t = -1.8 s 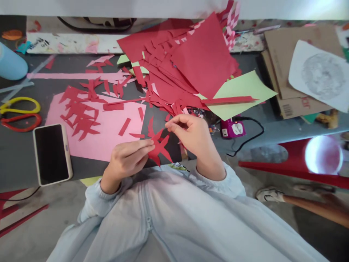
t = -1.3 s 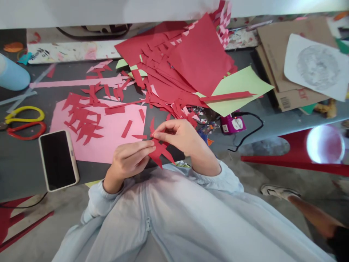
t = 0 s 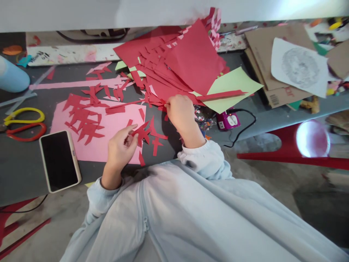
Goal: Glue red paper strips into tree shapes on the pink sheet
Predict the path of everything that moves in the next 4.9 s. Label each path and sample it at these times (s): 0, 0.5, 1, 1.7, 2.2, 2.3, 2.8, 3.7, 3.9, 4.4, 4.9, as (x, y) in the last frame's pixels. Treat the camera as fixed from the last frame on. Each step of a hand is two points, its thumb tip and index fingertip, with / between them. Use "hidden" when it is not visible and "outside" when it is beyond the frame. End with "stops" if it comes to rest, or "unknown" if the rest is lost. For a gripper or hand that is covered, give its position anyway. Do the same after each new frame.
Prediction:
tree-shaped chain of red paper strips: (83, 118) (83, 118) (83, 118) (83, 118) (83, 118) (83, 118) (83, 118) (83, 118) (83, 118) (87, 123) (81, 126)
small red paper strip: (166, 105) (163, 102) (141, 134) (140, 134) (135, 131) (134, 131) (150, 117) (137, 130) (136, 131) (133, 131) (136, 129)
left hand: (136, 136)/(136, 126) (130, 133)/(131, 123) (140, 135)/(140, 132) (139, 137)/(137, 137) (137, 134)/(136, 136) (135, 133)/(134, 135) (139, 136)/(134, 123) (75, 118)/(80, 111) (72, 114)/(74, 99) (79, 114)/(78, 97) (66, 113)/(65, 110)
right hand: (167, 104)/(164, 108) (157, 108)/(164, 115) (138, 142)/(148, 145) (140, 139)/(144, 141) (136, 133)/(138, 135) (135, 131)/(136, 134) (152, 121)/(151, 122) (136, 133)/(139, 136) (135, 134)/(137, 137) (133, 135)/(136, 138) (135, 132)/(139, 135)

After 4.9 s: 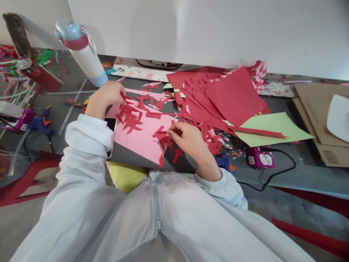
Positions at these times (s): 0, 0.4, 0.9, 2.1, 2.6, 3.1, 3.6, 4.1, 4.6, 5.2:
tree-shaped chain of red paper strips: (130, 114) (158, 94) (163, 136) (147, 133) stops
small red paper strip: (168, 130) (186, 129) (194, 135) (166, 146) (153, 143) (152, 143) (153, 143) (153, 143) (158, 148) hidden
left hand: (122, 103)/(123, 101) (144, 88)/(148, 90) (147, 143)/(152, 143) (164, 149)/(163, 144) (150, 142)/(148, 146) (151, 142)/(148, 146) (151, 142)/(148, 146) (152, 142)/(149, 146) (155, 147)/(154, 148) (166, 147)/(168, 141)
right hand: (167, 132)/(169, 135) (188, 129)/(188, 133) (197, 135)/(198, 139) (171, 145)/(171, 146) (173, 135)/(170, 135) (171, 136)/(168, 138) (184, 135)/(184, 136) (189, 146)/(186, 151) (181, 153)/(181, 154) (182, 149)/(177, 144)

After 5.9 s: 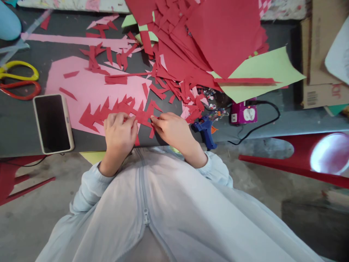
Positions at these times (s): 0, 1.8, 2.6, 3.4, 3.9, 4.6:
spiky red paper cutout: (146, 117) (151, 115) (148, 120) (150, 115) (151, 114) (154, 115)
small red paper strip: hidden (135, 116) (133, 120) hidden hidden (142, 114)
left hand: (135, 121)/(136, 120) (142, 120)/(139, 126) (135, 122)/(132, 125) (134, 128)/(138, 126) (130, 114)/(129, 106) (146, 116)/(141, 115)
right hand: (154, 123)/(152, 121) (142, 117)/(154, 118) (166, 94)/(165, 98) (161, 106)/(163, 115) (157, 110)/(161, 114) (173, 105)/(174, 103)

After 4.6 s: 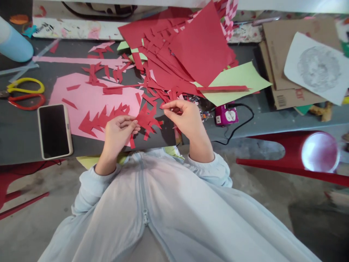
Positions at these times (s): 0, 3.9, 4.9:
small red paper strip: (136, 119) hidden (165, 118)
left hand: (140, 120)/(135, 120) (155, 123)/(153, 122) (165, 116)/(163, 116)
right hand: (162, 110)/(163, 109) (266, 95)/(262, 125) (219, 102)/(207, 102)

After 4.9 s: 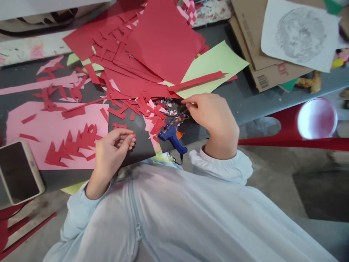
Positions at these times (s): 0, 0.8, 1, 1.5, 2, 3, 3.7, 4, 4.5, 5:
small red paper strip: (134, 136) (133, 136) (133, 137) (133, 137) (132, 138) (132, 138) (131, 139) (129, 141) (117, 142) (114, 149)
tiny googly eye: hidden hidden hidden hidden hidden hidden (165, 104) (153, 113) (119, 140) (115, 148)
left hand: (133, 135)/(133, 134) (130, 134)/(130, 133) (132, 135)/(131, 134) (131, 137)/(131, 135) (130, 138)/(131, 137) (130, 140)/(131, 138) (130, 141)/(130, 139) (126, 141)/(126, 139) (118, 143)/(120, 143) (113, 150)/(115, 149)
right hand: (192, 105)/(181, 105) (190, 108)/(180, 109) (188, 106)/(179, 110) (174, 100)/(169, 106) (170, 99)/(168, 103) (167, 99)/(165, 99) (164, 106)/(166, 108) (155, 116)/(155, 116) (118, 142)/(119, 140) (113, 151)/(116, 151)

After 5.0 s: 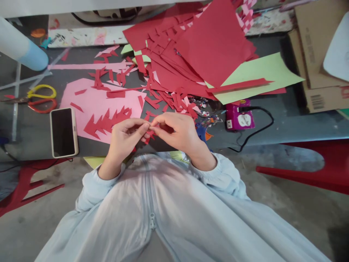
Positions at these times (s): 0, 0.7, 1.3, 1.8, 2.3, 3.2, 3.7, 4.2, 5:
tiny googly eye: (152, 124) (153, 124) (154, 124) (155, 125) (155, 125) (157, 127) (157, 127) (170, 122) (175, 114)
left hand: (153, 124)/(150, 127) (154, 124)/(152, 127) (154, 124)/(154, 127) (154, 125)/(155, 130) (156, 125)/(154, 128) (160, 126)/(156, 130) (158, 126)/(155, 129) (153, 121)/(148, 126) (150, 125)/(147, 127)
right hand: (150, 127)/(150, 130) (153, 126)/(153, 130) (154, 127)/(154, 129) (155, 127)/(155, 131) (156, 126)/(157, 131) (156, 129)/(157, 132) (157, 130)/(158, 133) (172, 122)/(172, 124) (177, 117)/(176, 115)

